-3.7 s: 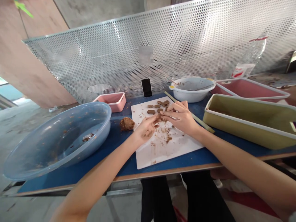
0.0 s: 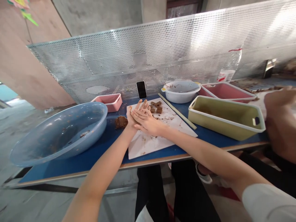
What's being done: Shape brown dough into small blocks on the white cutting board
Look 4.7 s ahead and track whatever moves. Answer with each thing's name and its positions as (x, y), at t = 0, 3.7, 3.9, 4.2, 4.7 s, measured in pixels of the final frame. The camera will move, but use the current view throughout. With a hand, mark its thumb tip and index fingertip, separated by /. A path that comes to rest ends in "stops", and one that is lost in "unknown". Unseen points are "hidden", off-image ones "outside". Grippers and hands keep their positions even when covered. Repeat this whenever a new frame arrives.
right hand: (133, 126)/(128, 114) (131, 132)/(128, 111) (132, 127)/(130, 110) (133, 127)/(131, 110) (136, 119)/(135, 119)

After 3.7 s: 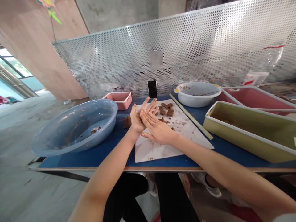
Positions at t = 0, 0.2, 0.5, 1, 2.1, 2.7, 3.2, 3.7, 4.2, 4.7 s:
small brown dough piece: hidden hidden (145, 121) (145, 119) (159, 115) (153, 119) (151, 117) stops
left hand: (138, 102)/(151, 97) (140, 103)/(154, 99) (138, 103)/(150, 97) (139, 103)/(152, 99) (160, 113)/(158, 117) (158, 111)/(155, 118) (153, 110)/(155, 113) (151, 110)/(155, 113) stops
right hand: (140, 134)/(139, 112) (141, 128)/(141, 110) (142, 128)/(141, 110) (146, 120)/(144, 120) (158, 118)/(159, 117) (159, 115)/(160, 115) (159, 116)/(159, 117) (158, 118)/(159, 120) stops

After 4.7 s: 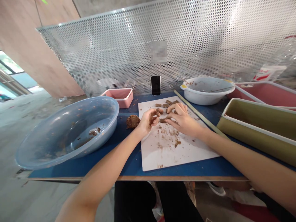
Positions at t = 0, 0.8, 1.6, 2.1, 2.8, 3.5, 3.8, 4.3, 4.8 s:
small brown dough piece: (155, 117) (166, 117) (167, 116) (167, 117) (167, 117) (167, 117) (167, 117) (167, 116) (157, 118)
left hand: (158, 110)/(161, 111) (169, 112)/(168, 117) (170, 116)/(168, 117) (170, 115)/(169, 117) (171, 115)/(168, 118) (170, 115)/(167, 118) (171, 115)/(168, 118) (170, 115)/(168, 118) (165, 111)/(165, 114)
right hand: (165, 120)/(166, 121) (170, 114)/(165, 112) (171, 114)/(170, 113) (168, 116)/(167, 113) (170, 115)/(170, 113) (169, 115)/(170, 114) (169, 115)/(171, 113) (169, 116)/(171, 115) (176, 112)/(178, 112)

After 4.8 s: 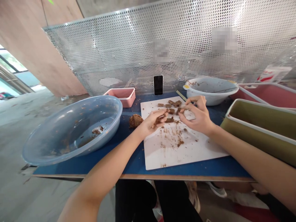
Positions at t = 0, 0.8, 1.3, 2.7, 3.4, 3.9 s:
small brown dough piece: (160, 118) (160, 121) (171, 116) (159, 118) stops
left hand: (169, 111)/(168, 114) (171, 113)/(169, 116) (176, 117)/(171, 120) (165, 113)/(166, 112) stops
right hand: (180, 112)/(181, 112) (185, 106)/(184, 103) (173, 116)/(171, 116) (172, 115)/(172, 116) (173, 116)/(175, 120) (171, 117)/(171, 117)

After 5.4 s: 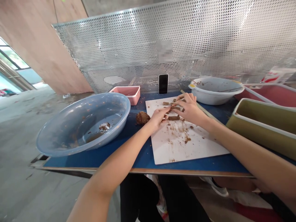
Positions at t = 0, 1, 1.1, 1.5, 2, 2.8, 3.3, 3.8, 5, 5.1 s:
small brown dough piece: (169, 110) (165, 111) (161, 112) (163, 113) (163, 113) (163, 114) (163, 114) hidden hidden hidden
left hand: (173, 107)/(172, 111) (168, 105)/(168, 107) (163, 105)/(165, 106) (164, 107)/(166, 107) (164, 109)/(167, 108) (165, 110)/(166, 109) (165, 110)/(167, 110) (167, 118)/(168, 123) (168, 121)/(169, 124) (168, 121)/(169, 124)
right hand: (171, 108)/(172, 108) (172, 108)/(171, 109) (171, 110)/(171, 110) (170, 115)/(170, 116) (169, 115)/(170, 117) (170, 116)/(169, 118) (173, 115)/(169, 116) (179, 114)/(173, 116) (172, 113)/(173, 115) (171, 115)/(172, 116)

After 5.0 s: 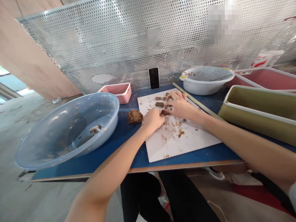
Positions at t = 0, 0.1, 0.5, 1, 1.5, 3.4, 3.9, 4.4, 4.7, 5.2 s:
left hand: (161, 117)/(162, 120) (161, 117)/(162, 120) (161, 117)/(162, 120) (161, 117)/(162, 120) (159, 115)/(161, 120) (158, 110)/(161, 110) (157, 116)/(159, 119) (160, 117)/(160, 117) stops
right hand: (164, 109)/(166, 110) (163, 110)/(164, 111) (164, 110)/(164, 112) (165, 108)/(166, 110) (182, 94)/(182, 95) (212, 109)/(206, 110) unknown

